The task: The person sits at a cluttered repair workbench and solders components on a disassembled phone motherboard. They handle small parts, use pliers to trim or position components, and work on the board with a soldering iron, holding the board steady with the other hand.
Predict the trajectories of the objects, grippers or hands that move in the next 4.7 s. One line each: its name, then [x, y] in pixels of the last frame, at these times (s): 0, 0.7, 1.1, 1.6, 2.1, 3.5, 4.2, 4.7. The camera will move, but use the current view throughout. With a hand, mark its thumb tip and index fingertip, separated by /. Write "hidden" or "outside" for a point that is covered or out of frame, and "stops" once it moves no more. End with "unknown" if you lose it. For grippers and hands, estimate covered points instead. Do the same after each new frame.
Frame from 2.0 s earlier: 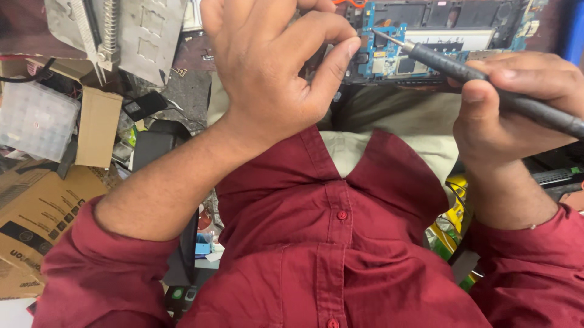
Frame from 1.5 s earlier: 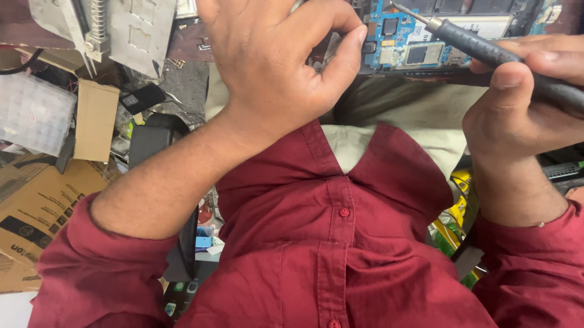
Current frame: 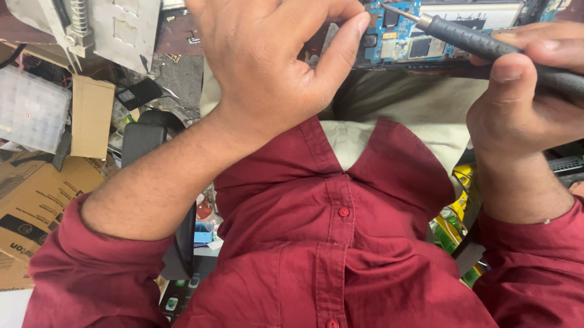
black-handled soldering iron: [502, 55] [508, 44] [508, 44] [486, 82] [483, 93] [495, 86] [490, 86] [500, 77]
blue phone motherboard: [424, 47] [424, 48] [423, 48] [421, 51] [411, 54] [414, 51] [413, 53] [422, 52]
left hand: [343, 30]/[351, 21] [344, 32]/[351, 19] [341, 35]/[346, 31] [340, 35]/[351, 23] [345, 33]/[351, 23] [352, 26]/[337, 34] stops
right hand: [503, 71]/[538, 46] [510, 69]/[531, 48] [509, 77]/[524, 55] [466, 86]/[499, 79] [457, 91]/[482, 84] [470, 96]/[505, 94] [468, 94]/[503, 95] [485, 91]/[518, 87]

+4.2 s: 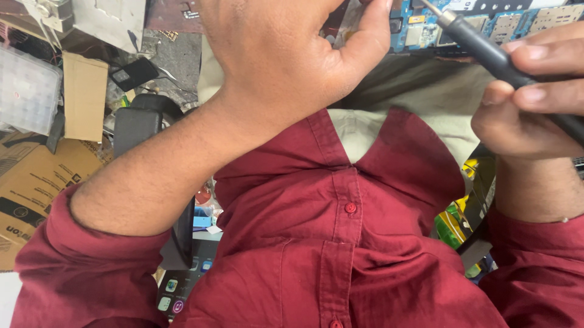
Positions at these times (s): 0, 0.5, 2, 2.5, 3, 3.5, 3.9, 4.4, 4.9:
black-handled soldering iron: [516, 77] [527, 67] [545, 28] [545, 28] [548, 27] [556, 16] outside [483, 15] [474, 16]
blue phone motherboard: [440, 36] [450, 35] [428, 11] [428, 11] [431, 12] [439, 18] [442, 20] [419, 5] [412, 19]
left hand: [368, 4]/[353, 7] [374, 4]/[358, 6] [289, 34]/[280, 37] [343, 25]/[338, 19] [352, 18]/[352, 13] [365, 17]/[362, 5] [360, 23]/[354, 24] [366, 24]/[354, 19] [355, 25]/[355, 15]
right hand: [490, 85]/[530, 87] [508, 81]/[546, 78] [506, 25]/[555, 23] [509, 27]/[555, 23] [517, 26]/[559, 23] [553, 45]/[562, 29] [568, 50]/[572, 31] [420, 38]/[431, 58] [427, 29]/[428, 41]

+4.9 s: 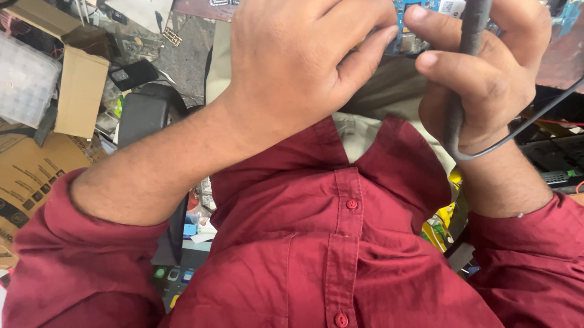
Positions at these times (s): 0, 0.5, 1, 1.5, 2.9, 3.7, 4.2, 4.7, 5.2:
black-handled soldering iron: [472, 36] [559, 67] [561, 74] [529, 48] [523, 60] [527, 62] [543, 67] [528, 74] [530, 73]
blue phone motherboard: [416, 38] [446, 43] [444, 48] [444, 57] [444, 63] stops
left hand: [374, 35]/[375, 26] [380, 27]/[377, 25] [377, 33]/[375, 34] [377, 32]/[370, 41] [377, 44]/[377, 42] [376, 43]/[371, 43] [378, 47]/[374, 48] stops
right hand: [431, 46]/[432, 55] [514, 96]/[530, 78] [523, 101]/[573, 79] [497, 107]/[553, 81] [493, 109]/[551, 82] [500, 112]/[559, 86] [571, 109]/[554, 61] [571, 109]/[547, 60] [572, 109]/[539, 61]

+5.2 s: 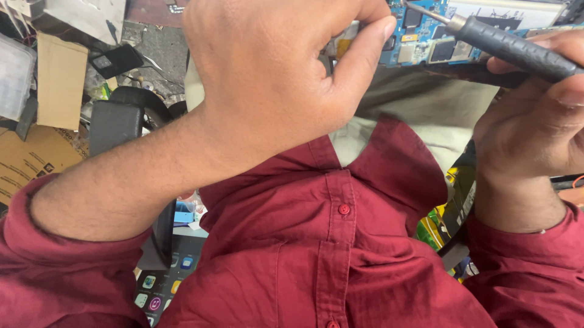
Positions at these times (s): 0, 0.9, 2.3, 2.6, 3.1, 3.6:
black-handled soldering iron: [538, 62] [541, 55] [502, 101] [504, 101] [510, 99] [509, 99]
blue phone motherboard: [446, 51] [446, 52] [458, 48] [460, 48] [443, 55] [442, 55]
left hand: [361, 39]/[363, 37] [371, 33]/[365, 30] [369, 37]/[361, 41] [361, 41]/[362, 37] stops
right hand: [583, 105]/[549, 48] [577, 99]/[549, 48] [489, 109]/[516, 101] [495, 109]/[520, 101] [506, 109]/[526, 100] [501, 111]/[521, 100]

